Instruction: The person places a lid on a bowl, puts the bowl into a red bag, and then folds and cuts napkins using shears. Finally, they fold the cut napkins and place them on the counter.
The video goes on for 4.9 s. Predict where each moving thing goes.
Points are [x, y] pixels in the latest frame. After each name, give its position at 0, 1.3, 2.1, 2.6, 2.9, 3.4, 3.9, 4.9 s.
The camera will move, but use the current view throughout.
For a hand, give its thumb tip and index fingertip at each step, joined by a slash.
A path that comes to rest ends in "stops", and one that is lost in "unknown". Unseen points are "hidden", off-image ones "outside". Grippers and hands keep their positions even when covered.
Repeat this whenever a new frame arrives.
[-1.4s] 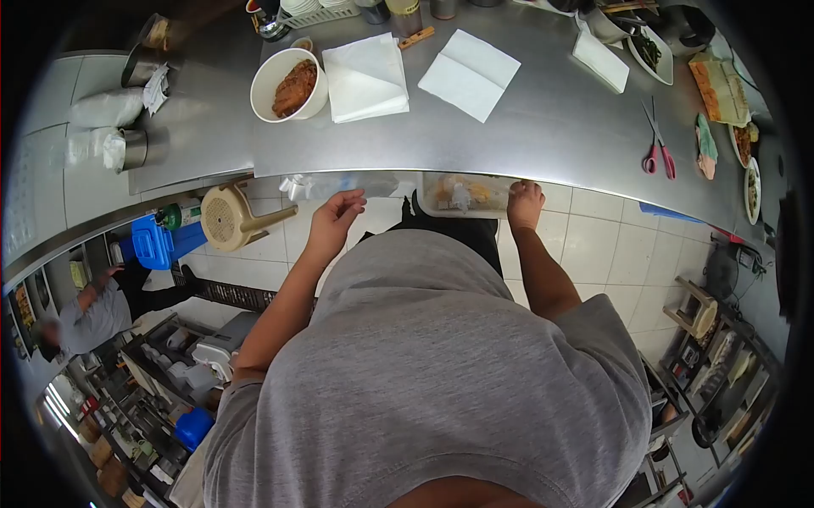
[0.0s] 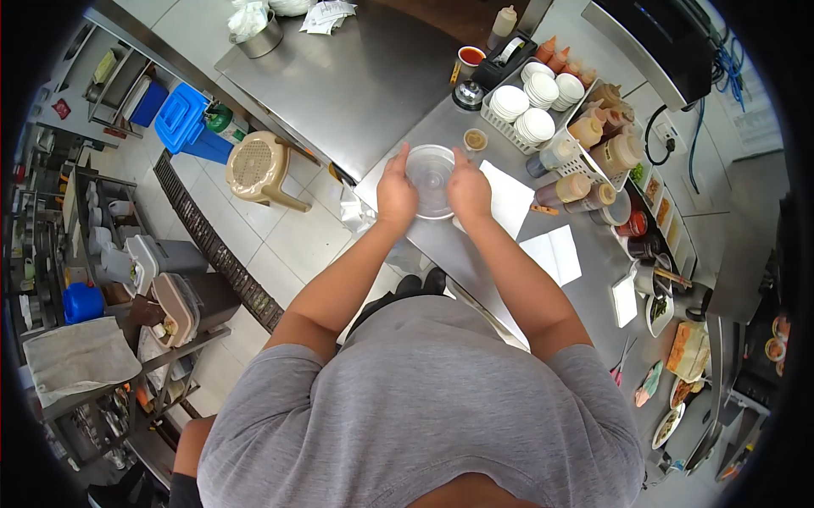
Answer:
white paper bowl: [432, 185] [428, 167] [428, 167] [428, 167] [428, 167] [351, 196] [362, 175] [407, 154]
clear round plastic lid: [432, 182] [428, 165] [428, 165] [428, 165] [428, 165] [350, 196] [363, 174] [406, 153]
strip of clear tape: hidden hidden hidden [490, 87] [437, 125] [354, 193] [363, 176] [381, 153]
left hand: [402, 170]/[404, 142] [506, 63]/[504, 66] [403, 155]/[406, 165] [383, 185]/[386, 194] [359, 210]/[356, 218] [339, 210]/[343, 216] [338, 187]/[349, 179] [364, 137]/[361, 141]
right hand: [460, 166]/[458, 148] [479, 185]/[497, 171] [486, 68]/[484, 77] [500, 77]/[492, 80] [477, 108]/[474, 114] [378, 166]/[378, 168] [396, 129]/[387, 130] [442, 144]/[434, 146]

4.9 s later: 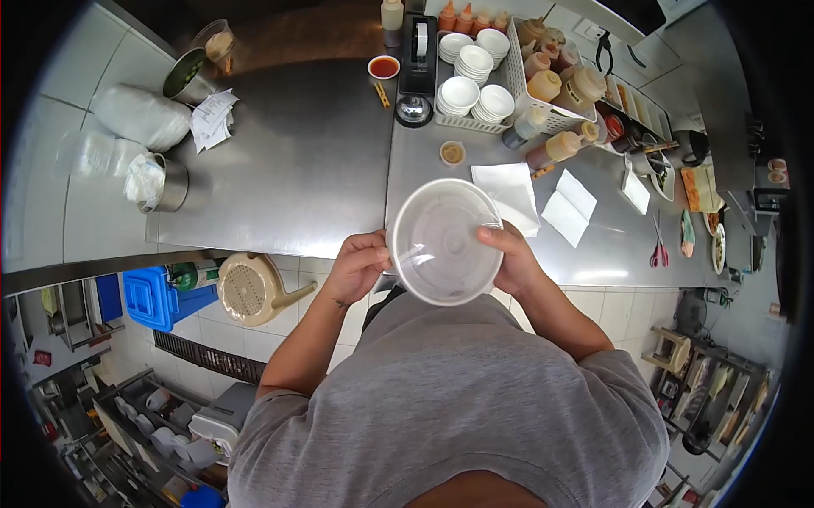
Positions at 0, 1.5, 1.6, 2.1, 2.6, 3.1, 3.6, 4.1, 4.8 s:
white paper bowl: [448, 243] [448, 269] [455, 287] [481, 322] [464, 336] [464, 337] [451, 340] [484, 358] [450, 256]
clear round plastic lid: [446, 243] [442, 269] [447, 287] [465, 326] [441, 342] [437, 342] [437, 347] [458, 365] [453, 255]
strip of clear tape: [420, 255] [478, 263] [486, 272] [522, 304] [529, 329] [529, 341] [520, 345] [492, 360] [470, 287]
left hand: [385, 245]/[386, 251] [416, 260]/[434, 251] [428, 277]/[441, 266] [452, 316]/[460, 293] [426, 331]/[442, 306] [427, 332]/[446, 310] [422, 345]/[427, 306] [440, 347]/[455, 322] [441, 252]/[436, 244]
right hand: [484, 222]/[456, 211] [503, 246]/[495, 243] [502, 258]/[497, 259] [542, 304]/[534, 299] [543, 329]/[539, 322] [536, 343]/[539, 338] [551, 340]/[550, 338] [521, 372]/[513, 373] [601, 503]/[590, 497]

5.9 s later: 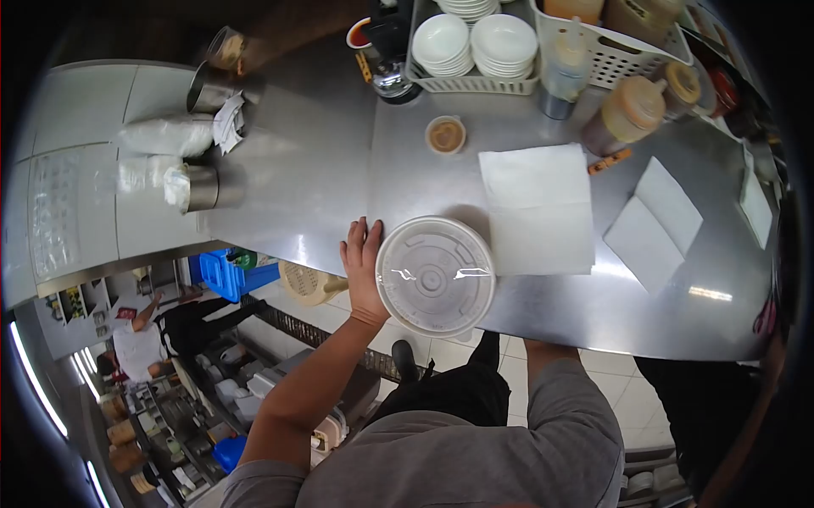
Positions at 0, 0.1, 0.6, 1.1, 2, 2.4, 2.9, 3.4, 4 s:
red carrier bag: hidden hidden hidden hidden [443, 468] [324, 494] [310, 463] [296, 449] [319, 461]
left hand: [404, 258]/[376, 220] [405, 258]/[376, 220] [408, 261]/[377, 221] [408, 260]/[377, 222] [410, 466]/[437, 449] [340, 506]/outside [301, 452]/[303, 448] [293, 427]/[294, 431] [313, 449]/[321, 459]
right hand: [537, 203]/[544, 198] [539, 201]/[546, 195] [544, 194]/[550, 189] [499, 240]/[502, 231] [410, 465]/[424, 456] outside/[340, 507] outside [311, 479]/[315, 476] [338, 485]/[345, 486]

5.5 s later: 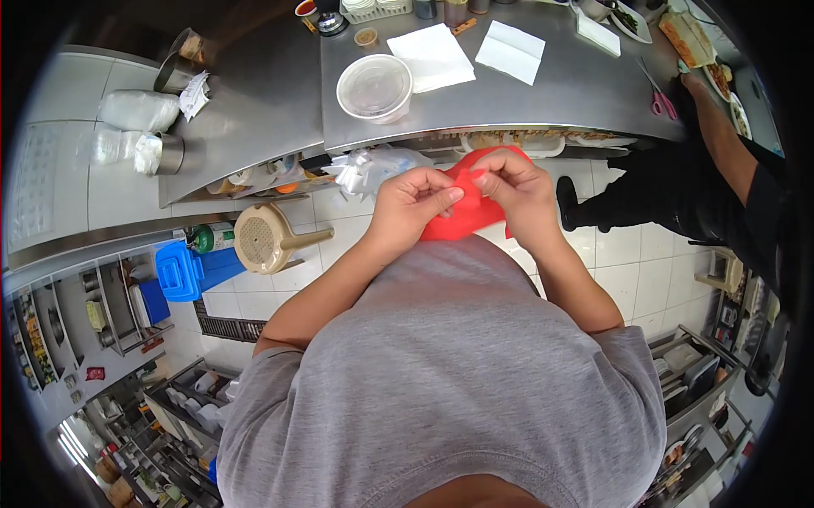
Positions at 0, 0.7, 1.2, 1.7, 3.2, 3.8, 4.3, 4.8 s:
white paper bowl: [375, 93] [375, 93] [375, 93] [375, 93] [375, 93] [375, 93] [375, 93] [341, 61]
clear round plastic lid: [374, 85] [374, 85] [374, 85] [374, 85] [374, 85] [374, 85] [374, 85] [340, 60]
red carrier bag: [468, 201] [462, 203] [451, 219] [456, 221] [478, 193] [423, 210] [383, 181] [294, 143]
left hand: [456, 191]/[454, 186] [450, 192]/[453, 196] [446, 205]/[452, 210] [454, 208]/[457, 212] [465, 205]/[464, 197] [349, 249]/[391, 212] [283, 201]/[294, 177] [233, 162]/[231, 132]
right hand: [471, 175]/[473, 167] [457, 202]/[463, 195] [452, 227]/[453, 205] [455, 233]/[457, 209] [532, 143]/[528, 132] [531, 136]/[523, 116] [450, 154]/[448, 137] [357, 70]/[360, 70]

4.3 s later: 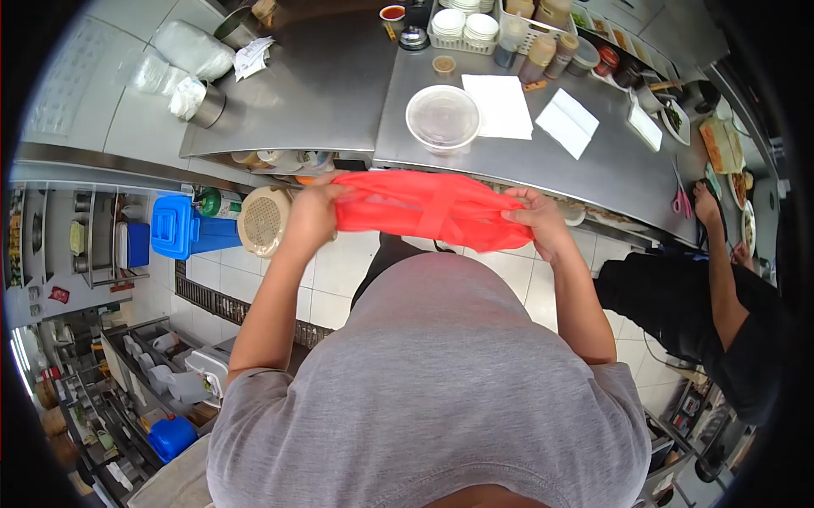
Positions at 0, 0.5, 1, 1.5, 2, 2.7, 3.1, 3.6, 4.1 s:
white paper bowl: [443, 121] [419, 80] [349, 103] [312, 89] [312, 89] [312, 89] [311, 67] [309, 17] [307, 16]
clear round plastic lid: [443, 116] [420, 79] [352, 104] [316, 90] [316, 90] [316, 90] [315, 68] [311, 16] [305, 13]
red carrier bag: [430, 211] [347, 143] [349, 104] [315, 85] [318, 85] [310, 88] [305, 65] [307, 23] [303, 18]
printed order slip: hidden hidden hidden hidden hidden outside outside [310, 11] [302, 8]
left hand: [329, 198]/[347, 179] [284, 140]/[288, 108] [295, 103]/[310, 70] [280, 71]/[276, 34] [277, 45]/[282, 38] [266, 69]/[274, 53] [287, 47]/[281, 27] [314, 20]/[299, 3] [280, 8]/outside
right hand: [502, 207]/[502, 190] [439, 98]/[441, 98] [362, 104]/[368, 104] outside unknown

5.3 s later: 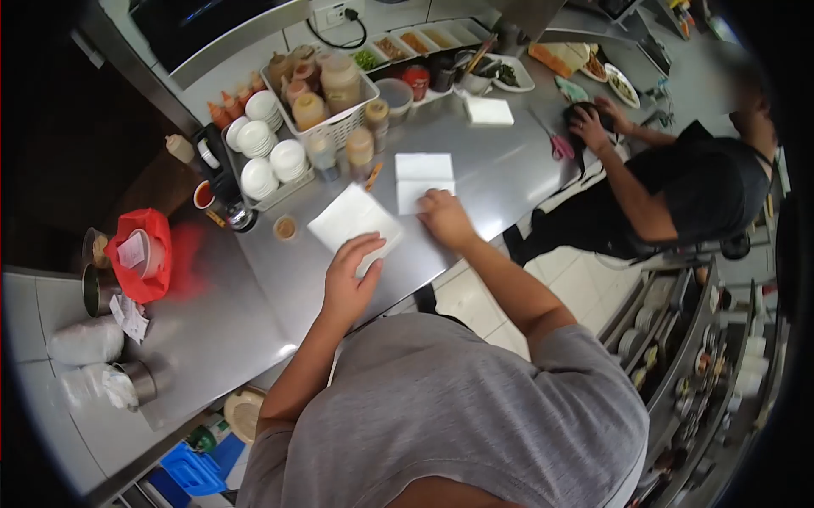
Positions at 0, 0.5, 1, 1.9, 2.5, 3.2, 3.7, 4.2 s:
white paper napkin: [424, 182] [484, 184] [468, 185] [466, 169] [490, 175] [471, 179] [467, 179] [470, 171]
left hand: [378, 261]/[381, 239] [466, 172]/[478, 174] [441, 172]/[457, 181] [418, 194]/[423, 197] [463, 195]/[464, 185] [393, 237]/[380, 228] [419, 217]/[411, 206] [496, 177]/[499, 163]
right hand: [425, 214]/[424, 203] [478, 181]/[471, 186] [487, 174]/[482, 180] [512, 155]/[510, 143] [509, 170]/[506, 157] [737, 271]/[751, 261] [504, 146]/[503, 135] [494, 116]/[489, 110]

